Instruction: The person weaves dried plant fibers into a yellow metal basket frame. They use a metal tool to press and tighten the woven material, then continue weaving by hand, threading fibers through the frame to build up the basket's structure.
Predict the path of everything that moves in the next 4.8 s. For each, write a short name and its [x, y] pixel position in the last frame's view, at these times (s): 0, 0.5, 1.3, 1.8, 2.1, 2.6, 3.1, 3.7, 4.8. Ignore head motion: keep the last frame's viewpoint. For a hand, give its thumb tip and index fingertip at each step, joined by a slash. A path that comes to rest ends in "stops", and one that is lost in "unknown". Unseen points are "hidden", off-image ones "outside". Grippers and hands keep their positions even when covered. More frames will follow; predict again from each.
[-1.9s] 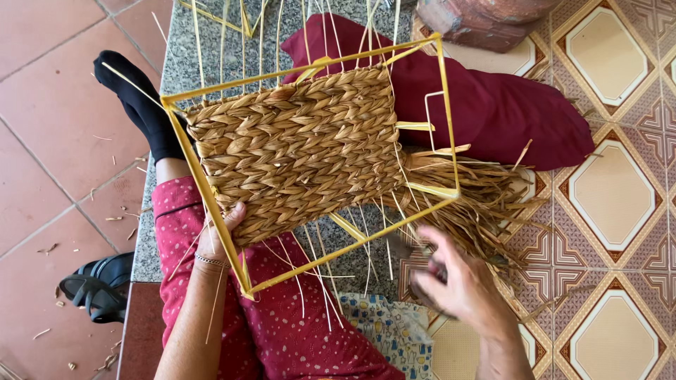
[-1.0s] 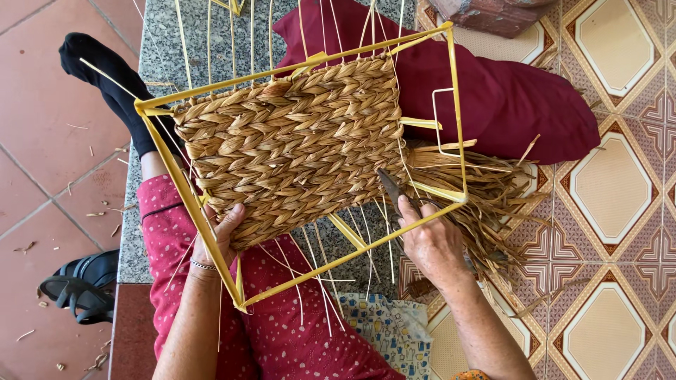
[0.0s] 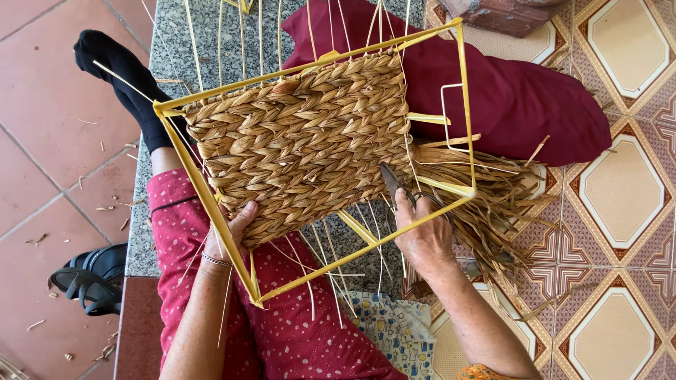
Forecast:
yellow metal basket frame with woven base: [301, 146] [301, 149] [310, 151] [315, 158] [318, 159] [322, 164] [324, 162] stops
dark metal scissors: [404, 196] [405, 203] [391, 219] [360, 219] [383, 230] [327, 254] [309, 244] [325, 237] [313, 247]
left hand: [252, 205]/[245, 184] [254, 205]/[247, 186] [257, 208]/[249, 191] [254, 209]/[263, 196] [259, 214]/[268, 207] [255, 221]/[269, 218] [260, 228]/[274, 225] [274, 249]/[266, 220] [273, 252]/[263, 221]
right hand: [402, 214]/[402, 191] [408, 220]/[410, 197] [388, 229]/[396, 206] [345, 249]/[362, 202] [365, 255]/[386, 216] [315, 283]/[331, 234] [309, 265]/[309, 221] [313, 254]/[326, 218] [310, 268]/[315, 228]

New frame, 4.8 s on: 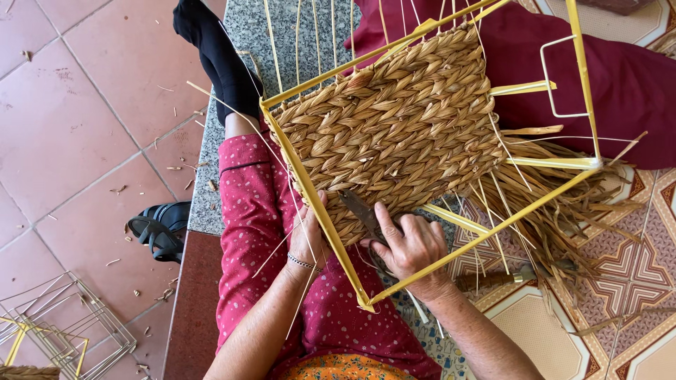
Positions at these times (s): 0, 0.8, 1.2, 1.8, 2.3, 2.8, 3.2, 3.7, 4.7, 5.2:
dark metal scissors: [374, 225] [373, 225] [385, 226] [376, 223] [369, 221] [400, 218] [394, 223] [392, 221] [411, 254] [410, 252]
left hand: [328, 224]/[321, 193] [334, 199]/[337, 191] [330, 192]/[330, 182] [328, 194]/[334, 194] [321, 197]/[338, 193] [334, 195]/[342, 192] [337, 192]/[352, 193] [337, 193]/[351, 191] [346, 210]/[351, 204] [343, 232]/[340, 226]
right hand: [368, 246]/[378, 206] [364, 240]/[366, 203] [371, 248]/[391, 202] [374, 244]/[376, 200] [362, 237]/[369, 196] [379, 238]/[405, 197] [384, 244]/[392, 208] [389, 242]/[386, 209] [396, 277]/[407, 242] [397, 271]/[403, 241]

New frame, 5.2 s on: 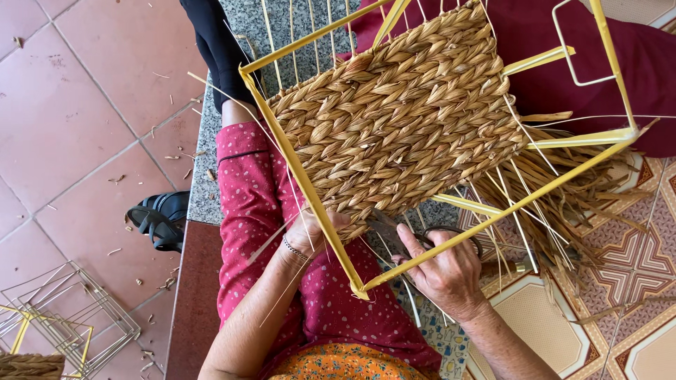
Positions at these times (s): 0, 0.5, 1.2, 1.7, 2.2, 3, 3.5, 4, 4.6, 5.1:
yellow metal basket frame with woven base: [399, 116] [394, 115] [391, 113] [389, 113] [389, 115] [370, 141] [406, 135] [384, 120] [379, 133] [378, 137]
dark metal scissors: [410, 241] [403, 249] [388, 245] [422, 238] [421, 221] [436, 244] [429, 268] [431, 261] [417, 233] [405, 234]
left hand: [341, 220]/[338, 214] [338, 217]/[336, 211] [343, 209]/[347, 208] [331, 182]/[344, 178] [336, 192]/[338, 180] [317, 229]/[317, 220] [288, 234]/[301, 217] [356, 176]/[372, 179] [358, 174]/[369, 174] [359, 166]/[357, 164]
right hand: [396, 260]/[402, 229] [398, 271]/[398, 239] [395, 263]/[390, 233] [404, 253]/[418, 214] [398, 236]/[435, 201] [417, 255]/[432, 219] [417, 289]/[428, 248] [417, 283]/[430, 240] [418, 238]/[404, 229] [401, 245]/[400, 241]

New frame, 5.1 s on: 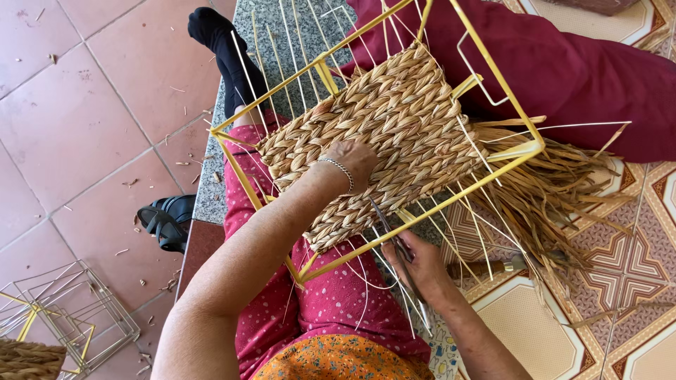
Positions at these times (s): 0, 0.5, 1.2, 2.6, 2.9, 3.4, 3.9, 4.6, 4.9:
dark metal scissors: [393, 239] [389, 237] [396, 237] [435, 190] [426, 164] [417, 148] [418, 153] [401, 156] [425, 147]
left hand: [353, 172]/[352, 170] [356, 174]/[355, 166] [351, 172]/[354, 169] [351, 162]/[352, 154] [359, 164]/[354, 156] [370, 130]/[377, 122] [369, 123]/[378, 121] [367, 136]/[380, 111] [367, 98]/[367, 96]
right hand: [388, 247]/[388, 246] [382, 248]/[386, 231] [392, 245]/[394, 237] [441, 211]/[431, 172] [431, 180]/[424, 148] [417, 164]/[420, 129] [416, 178]/[426, 134] [404, 160]/[405, 130] [408, 167]/[423, 134]

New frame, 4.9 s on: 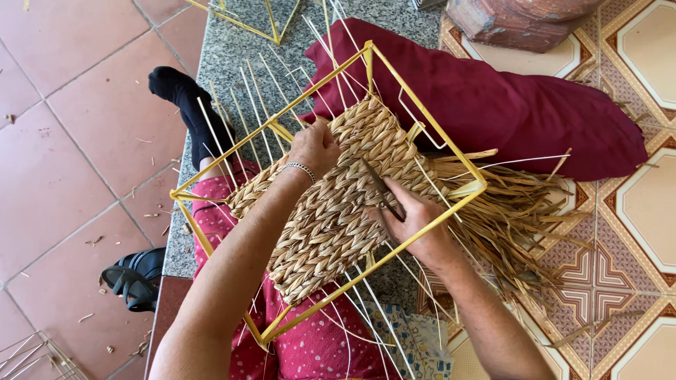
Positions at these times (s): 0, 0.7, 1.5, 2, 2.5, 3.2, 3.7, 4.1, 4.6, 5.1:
yellow metal basket frame with woven base: [336, 198] [327, 201] [331, 203] [319, 198] [319, 198] [309, 208] [311, 203] [310, 199] stops
dark metal scissors: [384, 192] [409, 210] [408, 205] [409, 198] [393, 203] [355, 215] [352, 216] [363, 226] [365, 225] [363, 219]
left hand: [329, 143]/[329, 141] [376, 160]/[389, 154] [382, 161]/[387, 148] [197, 144]/[213, 140] [216, 235]/[210, 217] [225, 222]/[240, 220] [221, 224]/[244, 215] [230, 226]/[248, 218] [233, 232]/[252, 227] [241, 232]/[261, 228]
right hand: [370, 212]/[381, 179] [435, 196]/[390, 202] [432, 193]/[385, 196] [426, 191]/[393, 190] [389, 209]/[381, 198] [358, 232]/[345, 206] [347, 231]/[343, 201] [367, 237]/[353, 212] [369, 238]/[358, 212] [363, 232]/[353, 205]

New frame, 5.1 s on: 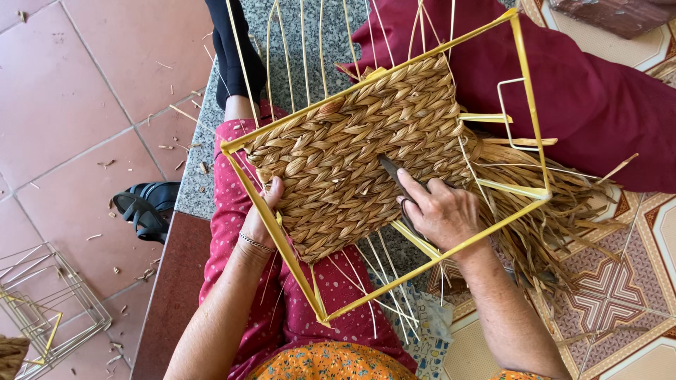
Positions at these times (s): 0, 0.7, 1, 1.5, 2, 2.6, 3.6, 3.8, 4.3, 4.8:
yellow metal basket frame with woven base: [361, 156] [370, 157] [366, 154] [362, 155] [365, 159] [367, 153] [392, 163] [388, 166] [313, 222] [224, 262]
dark metal scissors: [407, 188] [457, 277] [415, 315] [344, 243] [344, 240] [353, 238] [441, 326] [440, 323] outside outside
left hand: [275, 180]/[294, 180] [282, 196]/[291, 194] [272, 221]/[283, 204] [297, 214]/[299, 210] [301, 213]/[307, 206] [306, 208]/[311, 199] [312, 197]/[317, 187] [303, 202]/[309, 194] [257, 265]/[246, 243] [83, 337]/[137, 292]
right hand: [403, 201]/[399, 172] [459, 283]/[463, 257] [411, 333]/[410, 295] [353, 260]/[347, 229] [352, 255]/[345, 227] [359, 253]/[354, 223] [430, 336]/[441, 313] [442, 323]/[446, 326] [415, 238]/[422, 194] [337, 221]/[337, 193]

